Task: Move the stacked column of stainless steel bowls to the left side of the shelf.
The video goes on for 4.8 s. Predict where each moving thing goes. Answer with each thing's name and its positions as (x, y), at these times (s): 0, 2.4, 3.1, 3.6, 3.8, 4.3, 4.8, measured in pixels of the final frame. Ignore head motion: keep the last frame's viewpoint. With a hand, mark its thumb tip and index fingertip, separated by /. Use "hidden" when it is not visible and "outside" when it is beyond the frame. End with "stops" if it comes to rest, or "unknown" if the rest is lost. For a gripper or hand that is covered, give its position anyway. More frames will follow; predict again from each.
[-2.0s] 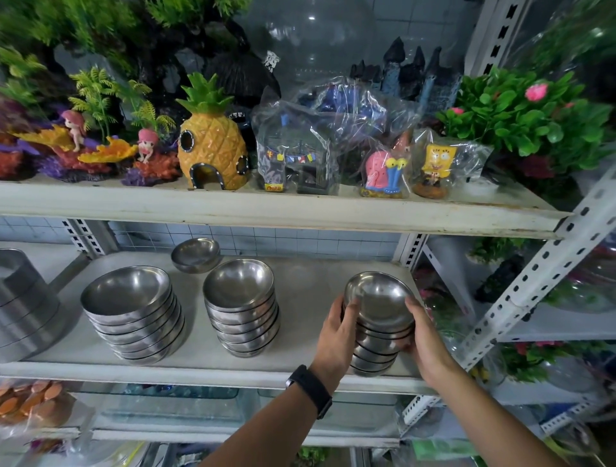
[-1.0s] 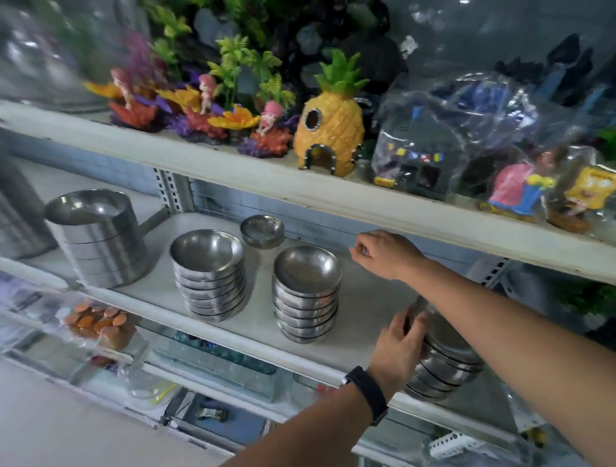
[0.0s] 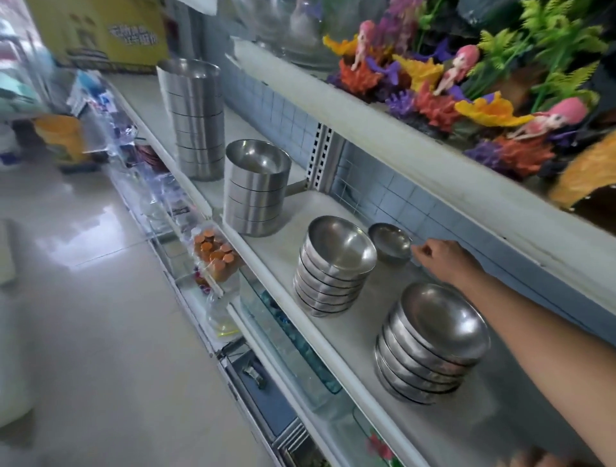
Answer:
small steel bowl: (390, 242) hidden outside outside outside outside outside

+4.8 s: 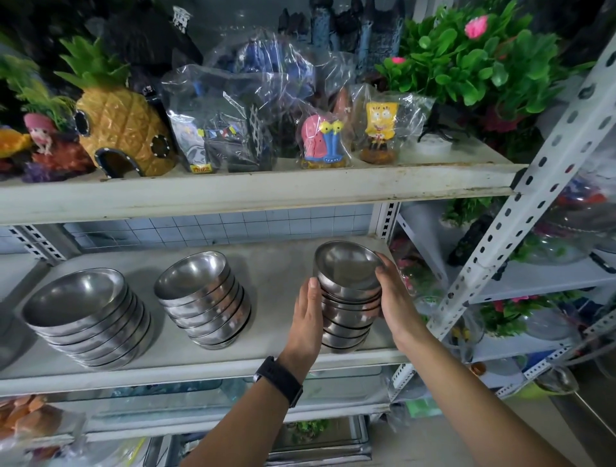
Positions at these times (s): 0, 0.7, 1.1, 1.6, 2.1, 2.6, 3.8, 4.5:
small steel bowl: (347, 269) (339, 272) stops
left hand: (314, 275)/(328, 269) (299, 298)/(303, 283) (309, 294)/(316, 279) (344, 329)/(324, 289) (345, 335)/(325, 295) (315, 288)/(309, 268) (271, 242)/(248, 244) (1, 324)/outside
right hand: (379, 263)/(369, 251) (372, 263)/(365, 245) (373, 257)/(374, 243) (375, 262)/(365, 253) (375, 263)/(367, 253) (381, 265)/(376, 255) (322, 235)/(334, 228) (78, 295)/(110, 290)

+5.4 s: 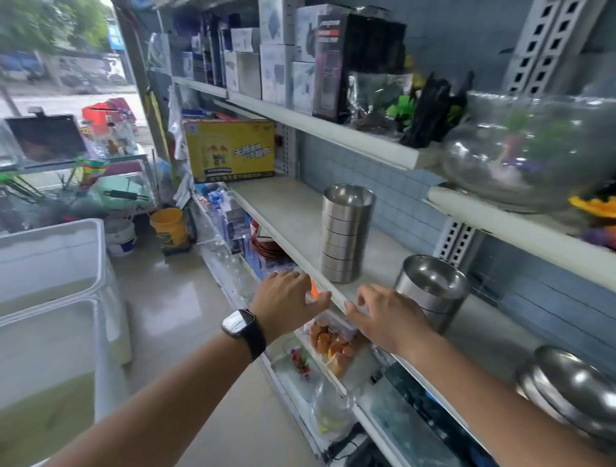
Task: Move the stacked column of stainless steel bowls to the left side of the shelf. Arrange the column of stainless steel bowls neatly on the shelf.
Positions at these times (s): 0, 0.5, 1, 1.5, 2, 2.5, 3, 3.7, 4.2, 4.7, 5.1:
tall stack of straight-sided steel bowls: (345, 234) (345, 234) (345, 234) (345, 234) (345, 234) (345, 234) (345, 228) (346, 228) (326, 209) (296, 189) (277, 178)
left hand: (331, 292)/(307, 293) (296, 258)/(273, 264) (303, 233)/(290, 233) (310, 229)/(301, 231) (313, 232)/(307, 232) (317, 236)/(326, 238) (316, 247)/(342, 224) (320, 252)/(340, 225) (305, 235)/(320, 211) (275, 212)/(291, 190) (256, 199)/(272, 179)
right hand: (344, 300)/(360, 306) (322, 265)/(336, 269) (328, 237)/(345, 244) (333, 236)/(357, 250) (333, 242)/(365, 258) (329, 248)/(363, 269) (314, 251)/(364, 236) (317, 252)/(356, 227) (300, 231)/(334, 206) (272, 207)/(304, 189) (253, 194)/(284, 179)

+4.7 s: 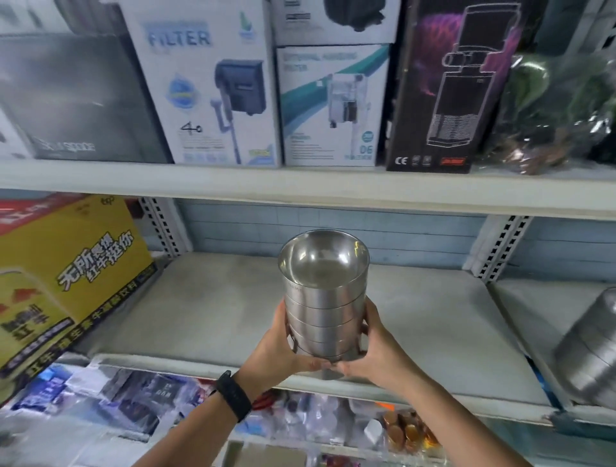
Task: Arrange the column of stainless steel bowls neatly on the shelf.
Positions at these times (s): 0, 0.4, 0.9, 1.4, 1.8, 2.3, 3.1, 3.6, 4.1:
tall stack of straight-sided steel bowls: (324, 297) (260, 296) (194, 286) (133, 278) (116, 282) (115, 281) (105, 283) (102, 285) (96, 289)
left hand: (329, 367)/(301, 301) (262, 367)/(245, 300) (197, 353)/(183, 287) (130, 343)/(125, 275) (112, 345)/(113, 277) (112, 342)/(107, 292) (102, 340)/(93, 286) (102, 341)/(94, 283) (103, 342)/(96, 302)
right hand: (327, 366)/(351, 293) (256, 365)/(290, 293) (186, 355)/(225, 281) (122, 341)/(170, 279) (114, 343)/(154, 284) (110, 341)/(153, 281) (115, 344)/(151, 283) (107, 345)/(148, 284) (109, 342)/(141, 287)

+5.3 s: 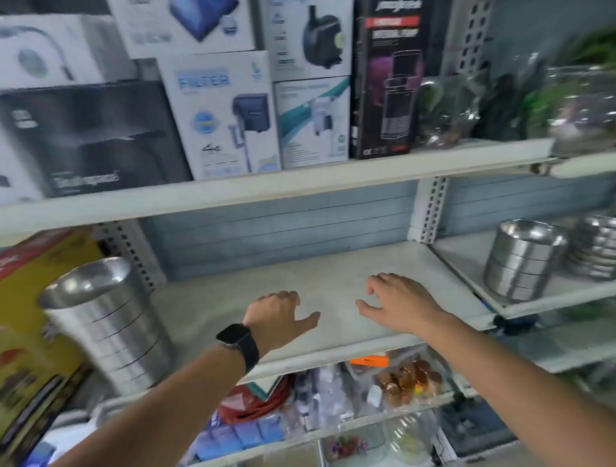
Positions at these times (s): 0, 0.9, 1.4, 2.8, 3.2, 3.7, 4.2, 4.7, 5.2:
short stack of straight-sided steel bowls: (523, 259) (523, 259) (523, 259) (523, 257) (504, 248) (412, 258) (315, 287) (257, 302) (213, 313)
left hand: (319, 312)/(297, 301) (458, 268)/(439, 257) (520, 276)/(483, 271) (526, 294)/(493, 249) (517, 285)/(477, 250) (433, 293)/(390, 259) (331, 333)/(289, 288) (275, 354)/(225, 312) (223, 368)/(195, 334)
right hand: (356, 300)/(370, 291) (504, 276)/(528, 281) (571, 278)/(594, 281) (539, 294)/(541, 250) (525, 282)/(516, 240) (438, 296)/(419, 248) (337, 331)/(327, 277) (282, 350)/(272, 287) (226, 363)/(233, 299)

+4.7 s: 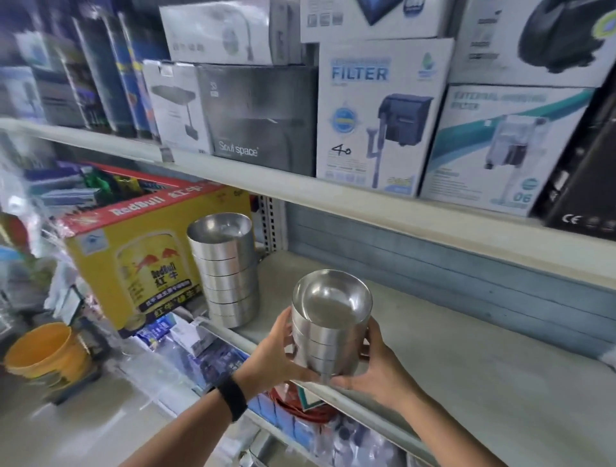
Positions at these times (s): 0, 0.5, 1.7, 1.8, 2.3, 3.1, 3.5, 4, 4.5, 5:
short stack of straight-sided steel bowls: (330, 321) (292, 304) (287, 306) (287, 306) (284, 307) (278, 305) (278, 305) hidden hidden hidden
left hand: (320, 383)/(301, 309) (274, 358)/(273, 310) (269, 351)/(262, 305) (269, 350)/(262, 306) (265, 348)/(258, 305) (319, 370)/(305, 355) (448, 402)/(425, 374) outside/(606, 437) outside outside
right hand: (326, 386)/(354, 314) (277, 356)/(315, 300) (270, 356)/(309, 310) (270, 356)/(309, 310) (272, 359)/(307, 314) (377, 373)/(393, 363) (525, 443)/(542, 434) outside outside unknown

